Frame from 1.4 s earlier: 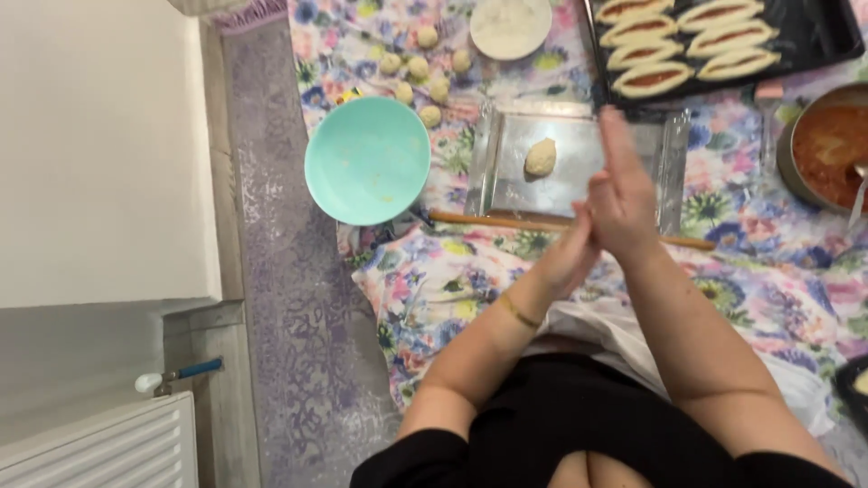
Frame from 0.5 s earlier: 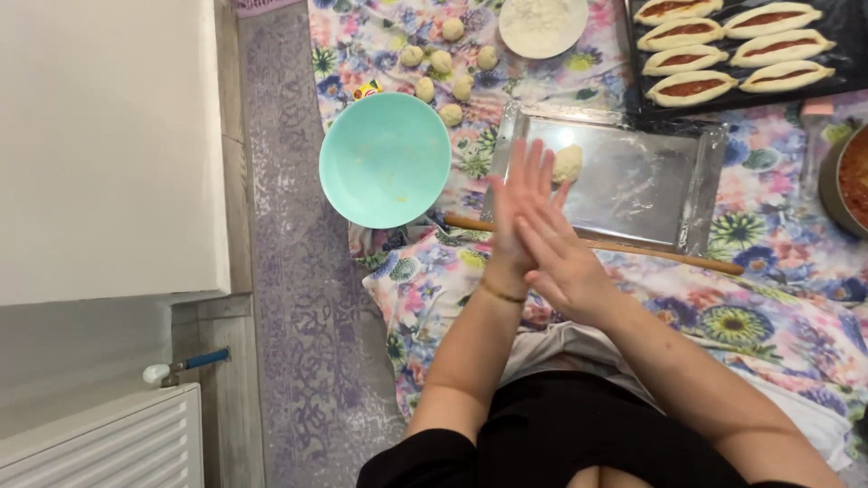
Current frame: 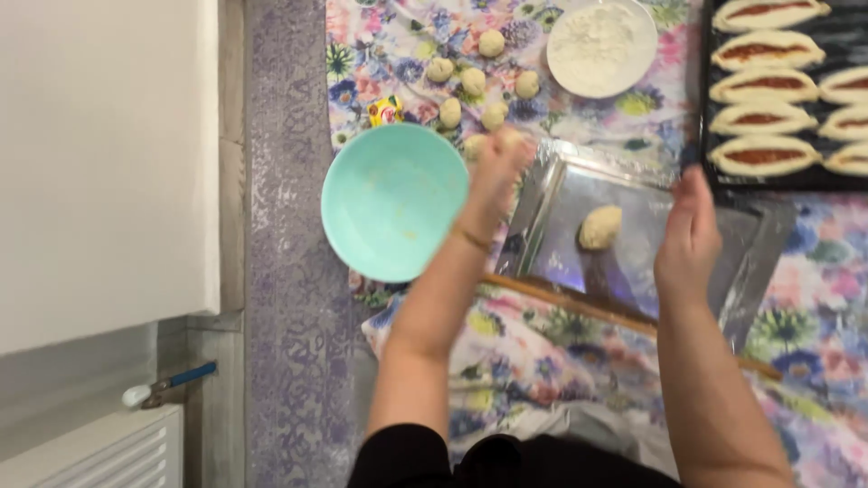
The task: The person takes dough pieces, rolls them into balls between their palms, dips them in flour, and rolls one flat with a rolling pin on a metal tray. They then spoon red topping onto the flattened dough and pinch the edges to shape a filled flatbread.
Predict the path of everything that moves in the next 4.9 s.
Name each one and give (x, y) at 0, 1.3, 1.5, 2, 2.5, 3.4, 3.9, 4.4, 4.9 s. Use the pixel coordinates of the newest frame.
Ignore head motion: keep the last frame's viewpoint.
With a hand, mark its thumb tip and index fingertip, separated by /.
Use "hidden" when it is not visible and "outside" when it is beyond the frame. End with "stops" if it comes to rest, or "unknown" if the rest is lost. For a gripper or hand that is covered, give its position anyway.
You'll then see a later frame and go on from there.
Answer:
small dough ball: (507, 138) (457, 28) stops
left hand: (524, 143)/(525, 140) (528, 130)/(514, 162) (554, 203)/(559, 228) (662, 283)/(664, 258) (712, 300)/(711, 283) (703, 315)/(707, 268) (723, 290)/(713, 240) (649, 288)/(666, 278) (622, 262)/(637, 264)
right hand: (684, 201)/(692, 173) (643, 236)/(627, 229) (697, 248)/(639, 223) (780, 306)/(703, 261) (855, 347)/(765, 271) (802, 317)/(721, 244) (834, 338)/(753, 245) (696, 296)/(688, 252) (611, 342)/(628, 301)

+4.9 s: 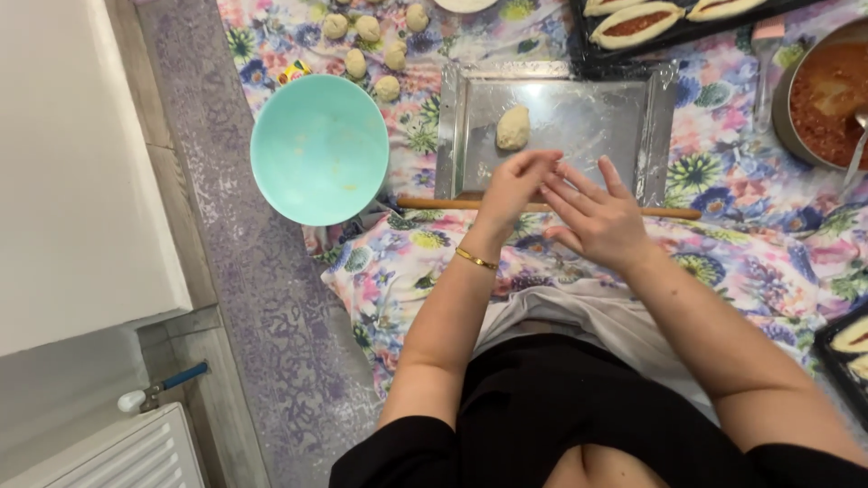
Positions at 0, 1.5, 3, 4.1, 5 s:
lump of dough: (513, 127) (512, 132) (555, 183) (597, 189) (606, 179)
left hand: (538, 156)/(555, 156) (510, 136)/(496, 114) (542, 179)/(540, 158) (599, 234)/(587, 154) (615, 221)/(593, 157)
right hand: (546, 229)/(549, 187) (571, 199)/(576, 174) (565, 194)/(575, 161) (585, 196)/(579, 178) (592, 190)/(589, 170)

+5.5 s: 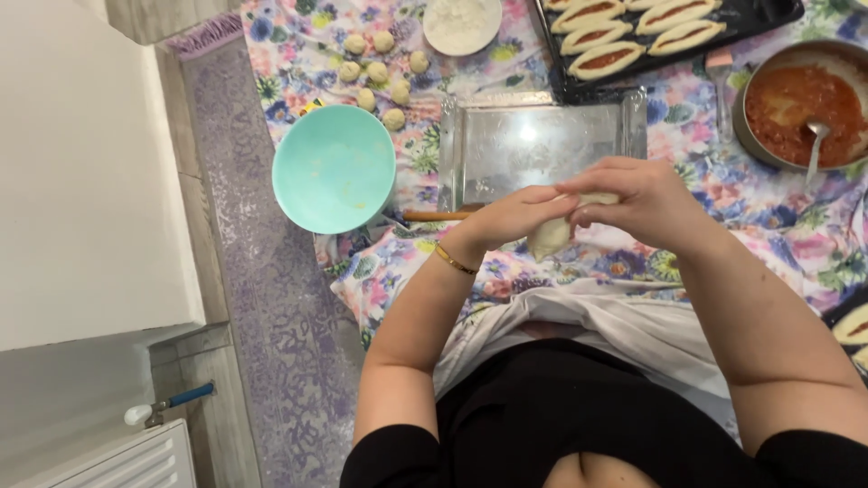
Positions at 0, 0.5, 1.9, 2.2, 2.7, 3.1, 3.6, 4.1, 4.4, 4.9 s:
lump of dough: (556, 228) (592, 190) (479, 156) stops
small floured dough ball: hidden hidden (538, 171) (531, 194) (516, 241) (512, 263) (528, 237) (540, 218) (502, 201) (454, 60)
left hand: (570, 203)/(579, 217) (587, 212)/(580, 189) (544, 170)/(542, 152) (521, 176)/(577, 160) (469, 182)/(517, 139) (459, 195)/(513, 159) (482, 199)/(500, 163) (527, 209)/(540, 201) (504, 200)/(507, 188) (493, 190)/(499, 176)
right hand: (577, 221)/(563, 184) (576, 205)/(578, 189) (635, 164)/(592, 149) (554, 174)/(564, 132) (532, 239)/(541, 185) (527, 253)/(509, 213) (490, 275)/(482, 237) (574, 175)/(544, 179) (508, 211)/(512, 184) (449, 64)/(452, 45)

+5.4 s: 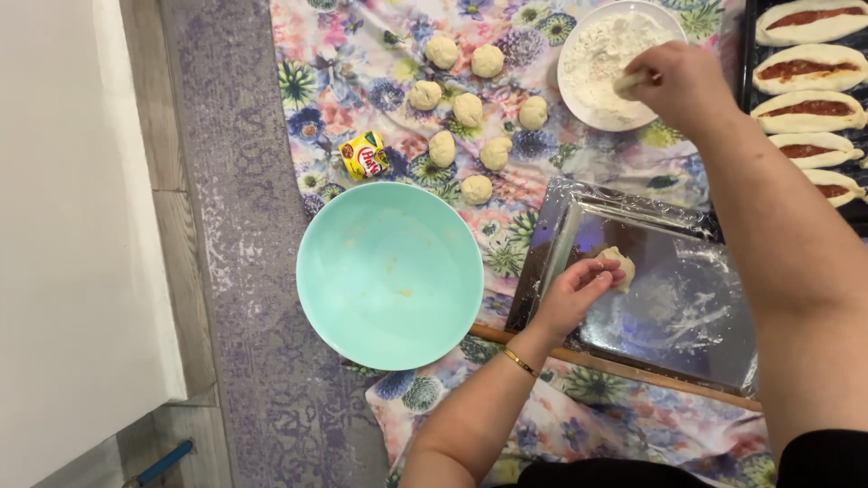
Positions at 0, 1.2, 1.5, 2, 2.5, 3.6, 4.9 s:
lump of dough: (617, 268) (617, 268) (617, 268) (617, 268) (617, 268) (617, 268) (737, 418)
small floured dough ball: (629, 84) (632, 75) (627, 74) (615, 90) (633, 82) (568, 74) (568, 74)
left hand: (606, 276)/(616, 266) (615, 263)/(631, 263) (615, 265)/(629, 264) (618, 272)/(630, 268) (614, 270)/(626, 267) (607, 259)/(620, 256) (733, 407)/(726, 346)
right hand: (634, 89)/(632, 78) (644, 43)/(665, 46) (663, 27)/(660, 47) (628, 82)/(638, 67) (638, 76)/(650, 69) (681, 206)/(683, 195) (718, 394)/(734, 380)

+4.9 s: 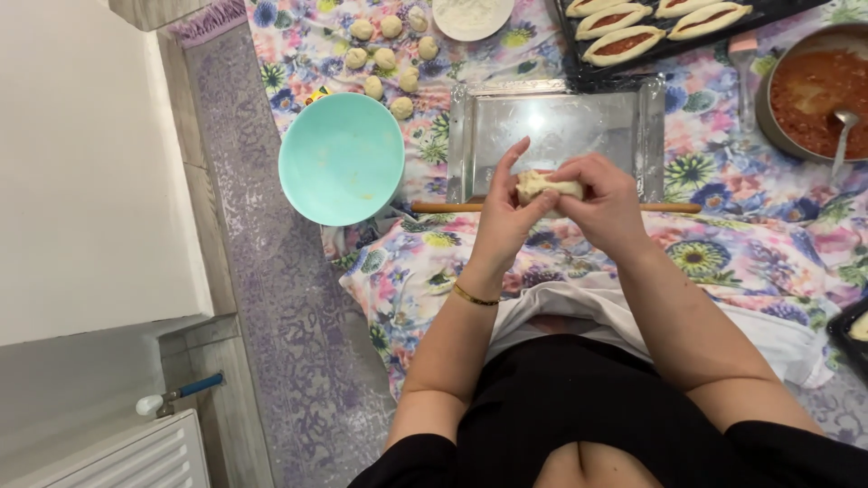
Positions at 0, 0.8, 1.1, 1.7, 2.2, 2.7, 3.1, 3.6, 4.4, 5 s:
lump of dough: (545, 188) (579, 195) (581, 196) (596, 198) (587, 205) (587, 199) (587, 205) (559, 196) (514, 137) (514, 137)
small floured dough ball: hidden hidden hidden hidden hidden hidden hidden (648, 200) (592, 169) (552, 186)
left hand: (551, 190)/(536, 151) (583, 223)/(549, 148) (561, 194)/(559, 184) (588, 222)/(574, 165) (568, 203)/(577, 205) (575, 215)/(569, 194) (562, 219)/(562, 186) (567, 196)/(569, 194) (548, 169)/(547, 154) (554, 180)/(561, 159)
right hand: (552, 195)/(555, 177) (586, 190)/(589, 177) (576, 219)/(577, 168) (579, 199)/(581, 186) (579, 212)/(579, 187) (591, 213)/(582, 174) (582, 211)/(583, 195) (647, 205)/(635, 197) (677, 152)/(629, 145) (660, 167)/(607, 149)

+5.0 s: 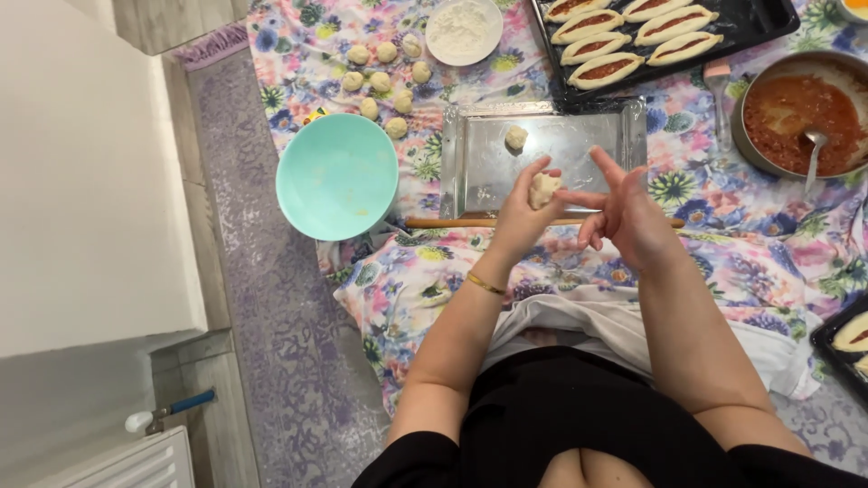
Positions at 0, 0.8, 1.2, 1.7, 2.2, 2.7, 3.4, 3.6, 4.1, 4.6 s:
small floured dough ball: (544, 188) hidden hidden (504, 185) (468, 78) (462, 45) (486, 42) (484, 39) (432, 23) (410, 26)
left hand: (545, 183)/(552, 162) (483, 192)/(536, 167) (498, 193)/(526, 171) (484, 183)/(507, 174) (448, 158)/(477, 154) (461, 161)/(492, 162) (476, 161)/(499, 160) (476, 162)/(501, 161) (487, 161)/(511, 160) (481, 158)/(509, 158)
right hand: (647, 170)/(597, 153) (528, 202)/(536, 151) (516, 216)/(519, 171) (509, 215)/(512, 180) (474, 80)/(487, 58) (469, 60)/(471, 43) (491, 49)/(494, 38) (498, 39)/(501, 31) (444, 25)/(441, 10) (509, 138)/(511, 122)

